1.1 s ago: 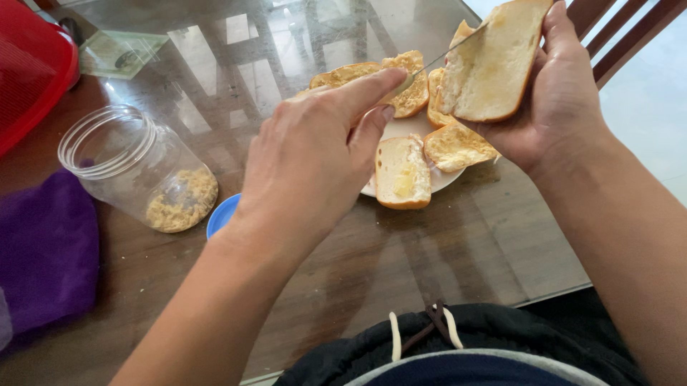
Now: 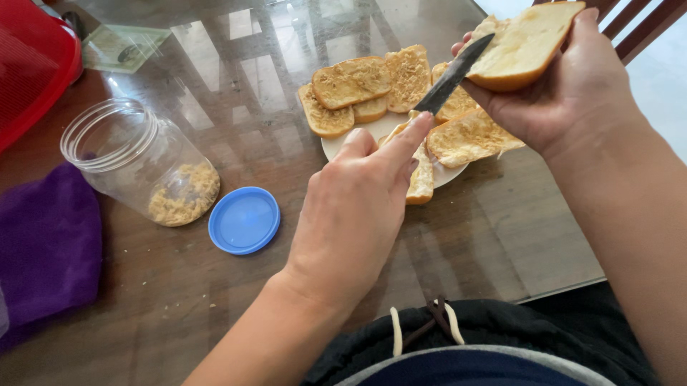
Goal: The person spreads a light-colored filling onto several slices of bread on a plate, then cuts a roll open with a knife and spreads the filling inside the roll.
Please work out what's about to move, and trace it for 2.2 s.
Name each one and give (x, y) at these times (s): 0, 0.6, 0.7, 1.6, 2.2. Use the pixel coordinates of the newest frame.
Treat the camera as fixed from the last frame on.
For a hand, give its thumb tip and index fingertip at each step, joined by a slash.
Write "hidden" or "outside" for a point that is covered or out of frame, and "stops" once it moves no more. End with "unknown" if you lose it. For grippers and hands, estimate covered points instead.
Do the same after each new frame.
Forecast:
knife with wooden handle: (432, 104) (411, 72) (433, 71) (419, 98) (449, 109)
cut-open bread roll: (521, 46) (516, 48) (507, 52) (516, 56) (507, 63)
left hand: (409, 162)/(425, 116) (391, 117)/(394, 76) (407, 107)/(407, 74) (388, 121)/(396, 101) (417, 162)/(442, 109)
right hand: outside/(503, 4) (575, 6)/(493, 7) (570, 15)/(496, 7) (559, 25)/(489, 18) (554, 31)/(488, 25)

